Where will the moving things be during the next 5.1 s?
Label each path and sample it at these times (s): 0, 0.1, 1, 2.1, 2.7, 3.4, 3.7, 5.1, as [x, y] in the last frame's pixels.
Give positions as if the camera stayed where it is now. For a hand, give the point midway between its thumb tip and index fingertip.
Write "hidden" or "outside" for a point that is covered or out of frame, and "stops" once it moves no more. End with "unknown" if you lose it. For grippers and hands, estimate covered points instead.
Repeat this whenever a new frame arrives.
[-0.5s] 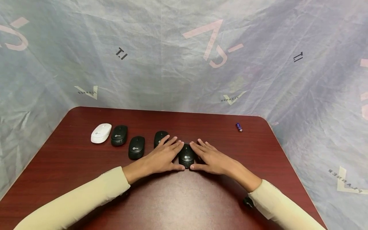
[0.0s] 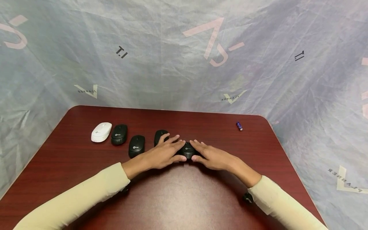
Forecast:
black wireless mouse: [187, 151] [187, 150] [186, 149] [184, 157] [184, 144] [183, 146] [183, 149] [183, 152]
black mouse battery cover: hidden hidden hidden hidden [188, 134] [186, 134] [187, 131] [210, 140]
left hand: [186, 150] [186, 148] [187, 140] [185, 144] [185, 137] [183, 142] [183, 145] [183, 147]
right hand: [191, 150] [191, 147] [190, 141] [185, 149] [187, 139] [187, 135] [189, 132] [213, 141]

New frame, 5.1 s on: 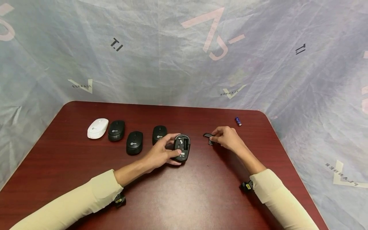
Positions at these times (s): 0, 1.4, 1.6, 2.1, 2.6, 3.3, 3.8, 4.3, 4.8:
blue AA battery: [238, 121] hidden hidden [238, 121] [236, 121] [230, 125] [221, 126] [208, 130] [195, 134]
right hand: [212, 137] [228, 122] [234, 118] [241, 118] [236, 120] [229, 123] [221, 123] [207, 128] [195, 131]

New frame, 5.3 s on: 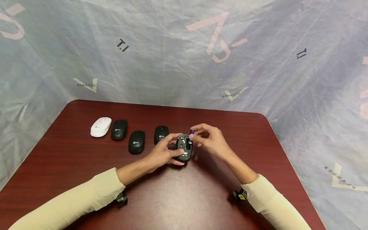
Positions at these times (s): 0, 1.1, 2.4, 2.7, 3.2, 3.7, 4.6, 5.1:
blue AA battery: [191, 136] [188, 139] [188, 141] [184, 138] [185, 137] [186, 141] stops
right hand: [191, 134] [186, 146] [188, 149] [199, 133] [214, 133] [210, 135] [208, 133] [208, 131]

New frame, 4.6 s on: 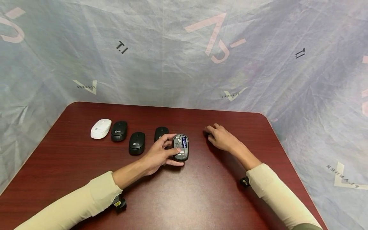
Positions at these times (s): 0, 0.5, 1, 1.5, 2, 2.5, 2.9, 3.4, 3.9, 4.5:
black mouse battery cover: [207, 132] [209, 132] [203, 134] [192, 133] [187, 134] [186, 135] [187, 137] [187, 135] [185, 135] [183, 134]
blue AA battery: [184, 142] [184, 142] [185, 144] [187, 146] [187, 148] [187, 149] [188, 149] hidden hidden hidden
right hand: [208, 133] [208, 131] [200, 131] [190, 132] [184, 133] [183, 135] [183, 138] [183, 136] [182, 136] [180, 142]

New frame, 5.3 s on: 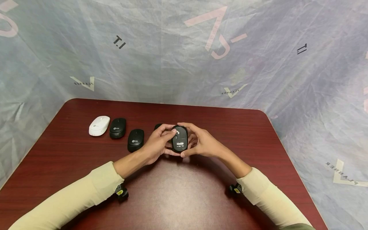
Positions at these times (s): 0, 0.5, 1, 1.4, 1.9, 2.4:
black wireless mouse: [180, 139] [183, 142] [187, 143] [189, 146] [187, 143] [187, 138]
left hand: [176, 129] [182, 134] [185, 143] [187, 149] [185, 147] [185, 143]
right hand: [180, 139] [185, 136] [190, 144] [193, 150] [191, 147] [191, 142]

